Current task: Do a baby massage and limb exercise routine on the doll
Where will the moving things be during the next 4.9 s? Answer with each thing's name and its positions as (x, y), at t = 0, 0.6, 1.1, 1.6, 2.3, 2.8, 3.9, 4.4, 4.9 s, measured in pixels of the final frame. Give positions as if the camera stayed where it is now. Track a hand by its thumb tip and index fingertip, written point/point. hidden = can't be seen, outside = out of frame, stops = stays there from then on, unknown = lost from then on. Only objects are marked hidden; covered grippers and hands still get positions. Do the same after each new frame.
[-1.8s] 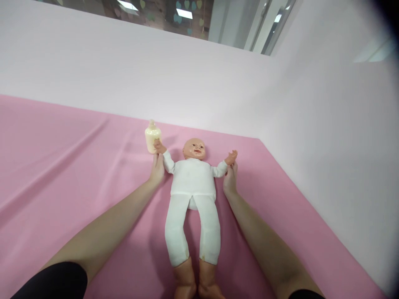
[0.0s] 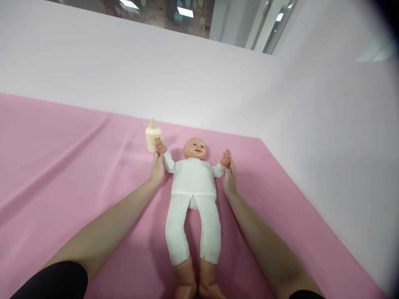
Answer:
left hand: (162, 154)/(163, 146) (181, 165)/(185, 156) (155, 155)/(156, 152) (161, 153)/(162, 148) (181, 164)/(183, 154) (153, 154)/(156, 151) (183, 165)/(185, 158) (159, 153)/(165, 151) (157, 154)/(161, 153)
right hand: (225, 168)/(227, 153) (215, 173)/(211, 159) (233, 168)/(238, 159) (229, 167)/(232, 154) (215, 171)/(218, 157) (232, 168)/(239, 160) (211, 173)/(208, 160) (224, 165)/(230, 155) (231, 167)/(234, 160)

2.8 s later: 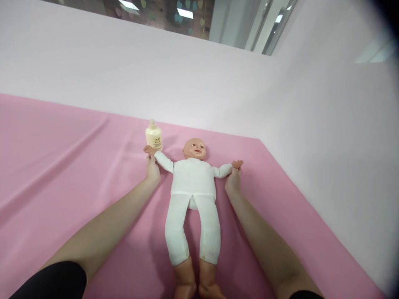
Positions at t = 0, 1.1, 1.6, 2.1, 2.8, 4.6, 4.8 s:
left hand: (152, 154)/(155, 151) (182, 166)/(184, 159) (159, 153)/(164, 151) (156, 154)/(161, 154) (183, 167)/(187, 158) (177, 163)/(178, 153) (183, 167)/(185, 158)
right hand: (232, 168)/(239, 160) (211, 173)/(208, 160) (224, 166)/(229, 155) (231, 167)/(234, 160) (211, 174)/(208, 161) (216, 169)/(219, 155) (211, 174)/(209, 160)

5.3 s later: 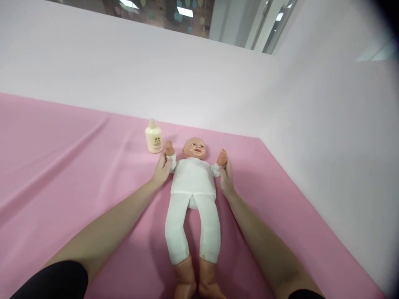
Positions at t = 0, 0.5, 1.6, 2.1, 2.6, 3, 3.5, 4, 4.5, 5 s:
left hand: (171, 158)/(171, 151) (155, 157)/(155, 153) (179, 163)/(181, 154) unknown
right hand: (221, 166)/(225, 152) (237, 168)/(240, 160) (215, 168)/(213, 158) (234, 166)/(236, 159) (220, 166)/(228, 156) (216, 168)/(218, 159) (216, 169)/(234, 155) unknown

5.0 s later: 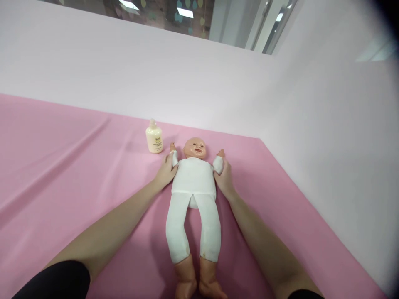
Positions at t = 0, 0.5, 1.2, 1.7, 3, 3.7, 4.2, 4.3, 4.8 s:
left hand: (178, 165)/(175, 151) (186, 173)/(180, 152) (177, 164)/(178, 152) stops

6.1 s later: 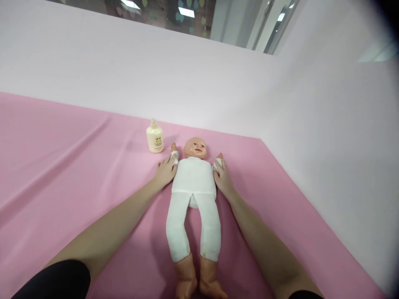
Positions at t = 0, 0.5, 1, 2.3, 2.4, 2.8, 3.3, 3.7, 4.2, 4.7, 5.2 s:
left hand: (176, 164)/(176, 154) (178, 163)/(170, 147) (182, 167)/(180, 151) (177, 163)/(169, 147) (181, 165)/(170, 147) (183, 166)/(177, 152) (180, 166)/(179, 161) (176, 163)/(172, 149) (177, 163)/(173, 154) (185, 169)/(174, 149) (180, 164)/(174, 148)

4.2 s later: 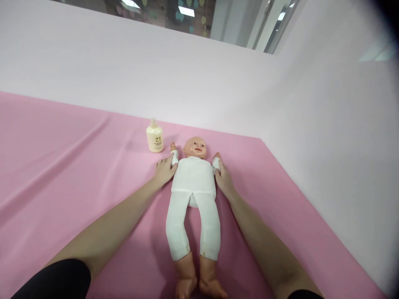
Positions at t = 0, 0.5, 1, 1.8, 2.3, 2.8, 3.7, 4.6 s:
left hand: (176, 163)/(173, 153) (185, 169)/(174, 148) (180, 163)/(174, 147) (178, 163)/(174, 153) (183, 167)/(177, 148) (176, 163)/(176, 153) (182, 165)/(174, 149) (176, 164)/(173, 152)
right hand: (217, 169)/(219, 158) (213, 171)/(224, 158) (215, 168)/(224, 155) (216, 170)/(218, 157) (211, 172)/(223, 158) (215, 169)/(219, 156) (209, 172)/(219, 156) (214, 168)/(222, 157)

